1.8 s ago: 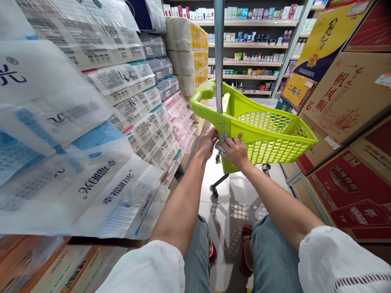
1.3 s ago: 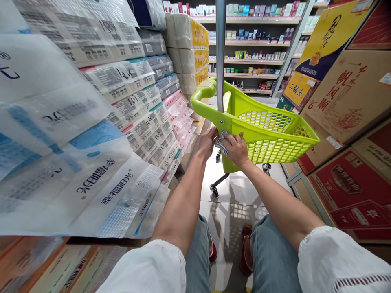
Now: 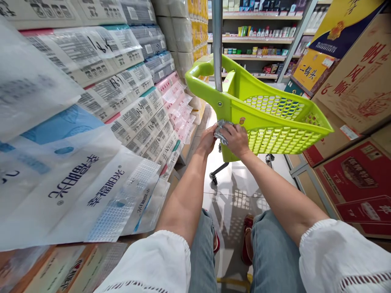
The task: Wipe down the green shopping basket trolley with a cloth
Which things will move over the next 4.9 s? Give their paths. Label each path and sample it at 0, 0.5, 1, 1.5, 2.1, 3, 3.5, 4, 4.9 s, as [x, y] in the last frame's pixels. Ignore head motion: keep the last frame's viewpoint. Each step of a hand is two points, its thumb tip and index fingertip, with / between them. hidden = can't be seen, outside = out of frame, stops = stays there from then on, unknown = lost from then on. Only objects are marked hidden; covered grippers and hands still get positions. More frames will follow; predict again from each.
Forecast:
grey and white striped cloth: [222, 131] [220, 119] [220, 118] [222, 145] [222, 144] [219, 108] [219, 125] [226, 126] [259, 117]
left hand: [219, 124]/[221, 126] [218, 125]/[220, 126] [217, 128]/[219, 132] [217, 128]/[219, 133] [218, 129]/[218, 134] [214, 114]/[215, 117] [214, 114]/[215, 118] [215, 112]/[218, 123] [246, 97]/[240, 103]
right hand: [223, 136]/[220, 131] [221, 125]/[219, 117] [222, 127]/[219, 118] [222, 148]/[219, 147] [222, 146]/[219, 145] [221, 120]/[218, 111] [220, 130]/[217, 124] [228, 131]/[225, 122] [259, 108]/[260, 107]

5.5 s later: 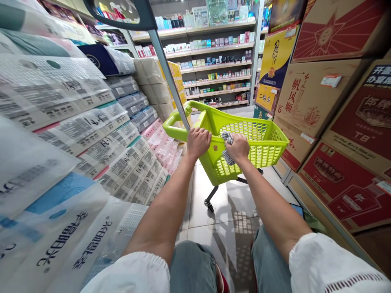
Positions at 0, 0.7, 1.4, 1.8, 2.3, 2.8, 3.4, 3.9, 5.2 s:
grey and white striped cloth: [229, 146] [211, 146] [209, 150] [216, 150] [220, 152] [226, 154] [215, 157] [215, 158] [224, 173]
left hand: [212, 133]/[210, 139] [209, 139]/[208, 141] [208, 140]/[208, 140] [209, 139]/[209, 139] [209, 139]/[210, 139] [209, 138]/[210, 139] [209, 139]/[210, 139] [209, 140]/[212, 137] [217, 168]/[220, 165]
right hand: [225, 140]/[226, 137] [216, 154]/[210, 147] [211, 154]/[208, 149] [218, 155]/[215, 150] [222, 156]/[220, 151] [227, 157]/[226, 152] [216, 158]/[213, 152] [217, 161]/[214, 156] [227, 175]/[223, 173]

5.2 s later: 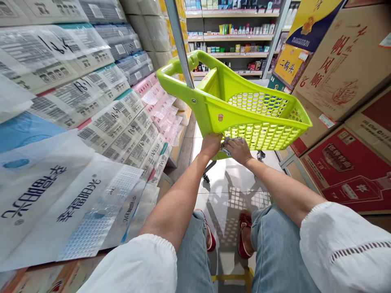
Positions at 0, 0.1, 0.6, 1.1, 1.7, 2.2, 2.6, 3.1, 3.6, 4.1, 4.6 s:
green shopping basket trolley: [235, 115] [235, 115] [235, 114] [234, 114] [233, 114] [232, 111] [231, 113] [229, 112] [227, 112] stops
grey and white striped cloth: [226, 147] [227, 153] [226, 135] [226, 138] [226, 143] [237, 126] [236, 151] [237, 128] [232, 143] [230, 142] [243, 124]
left hand: [219, 141]/[222, 137] [219, 140]/[222, 136] [219, 140]/[220, 140] [220, 138]/[221, 138] [217, 139]/[220, 135] [231, 137]/[232, 134] [228, 136]/[230, 136] [229, 135]/[229, 137] [226, 135]/[227, 135] [225, 135]/[226, 135] [228, 137]/[230, 132]
right hand: [229, 150]/[225, 146] [228, 153]/[224, 152] [227, 137]/[226, 131] [228, 138]/[226, 133] [229, 143]/[227, 139] [240, 128]/[238, 121] [237, 151]/[233, 150] [241, 130]/[238, 124] [235, 143]/[231, 140] [235, 144]/[232, 142] [247, 126]/[245, 119]

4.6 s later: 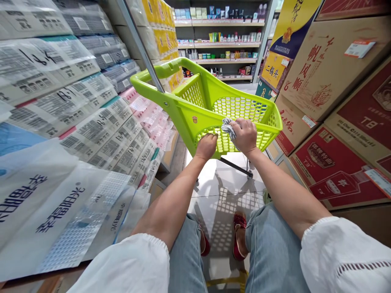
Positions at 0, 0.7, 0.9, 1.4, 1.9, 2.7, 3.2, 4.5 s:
grey and white striped cloth: [229, 128] [228, 142] [233, 129] [230, 152] [233, 130] [248, 122] [241, 148] [262, 129]
left hand: [216, 140]/[217, 136] [223, 136]/[226, 136] [224, 135]/[226, 137] [223, 137]/[226, 137] [223, 137]/[225, 138] [236, 137]/[238, 133] [233, 136]/[236, 134] [246, 139]/[248, 136]
right hand: [232, 129]/[230, 123] [232, 143]/[229, 140] [237, 129]/[235, 123] [231, 152]/[229, 151] [237, 131]/[235, 125] [251, 125]/[249, 119] [244, 149]/[241, 148] [264, 127]/[263, 121]

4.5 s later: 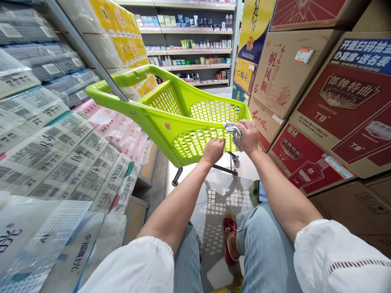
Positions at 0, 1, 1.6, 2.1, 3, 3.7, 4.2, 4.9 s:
grey and white striped cloth: [233, 133] [236, 132] [232, 144] [239, 121] [238, 124] [231, 124] stops
left hand: [221, 144]/[224, 141] [224, 141]/[225, 141] [223, 140]/[225, 140] [221, 122]/[222, 118] [217, 125]/[219, 125] [218, 125]/[220, 126] [201, 123]/[200, 126] [200, 126]/[204, 128]
right hand: [235, 131]/[234, 125] [238, 132]/[236, 127] [234, 144]/[232, 140] [243, 124]/[242, 118] [237, 126]/[239, 121] [230, 127]/[231, 120] stops

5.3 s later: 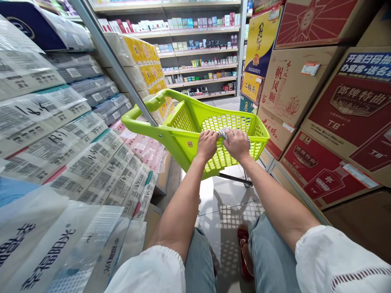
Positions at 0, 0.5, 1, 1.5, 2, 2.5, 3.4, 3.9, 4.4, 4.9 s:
green shopping basket trolley: [204, 138] [204, 137] [209, 141] [209, 142] [212, 140] [212, 140] [212, 141] [212, 142] [210, 142] [209, 141]
grey and white striped cloth: [224, 134] [222, 134] [226, 134] [229, 136] [216, 135] [210, 133] [195, 130] [194, 130] [190, 129] [205, 138]
left hand: [217, 138]/[219, 140] [217, 139]/[220, 140] [202, 135]/[203, 139] [205, 137]/[205, 140] [206, 138]/[207, 139] [206, 138]/[207, 139] [189, 134]/[191, 137] [190, 135]/[192, 136] [182, 137]/[189, 130] [185, 134]/[190, 130]
right hand: [226, 139]/[226, 132] [221, 138]/[222, 132] [225, 136]/[225, 132] [230, 138]/[230, 131] [219, 139]/[219, 131] [211, 136]/[211, 130] [196, 134]/[196, 127] [194, 133]/[194, 127] [194, 131]/[193, 125] [207, 132]/[207, 128]

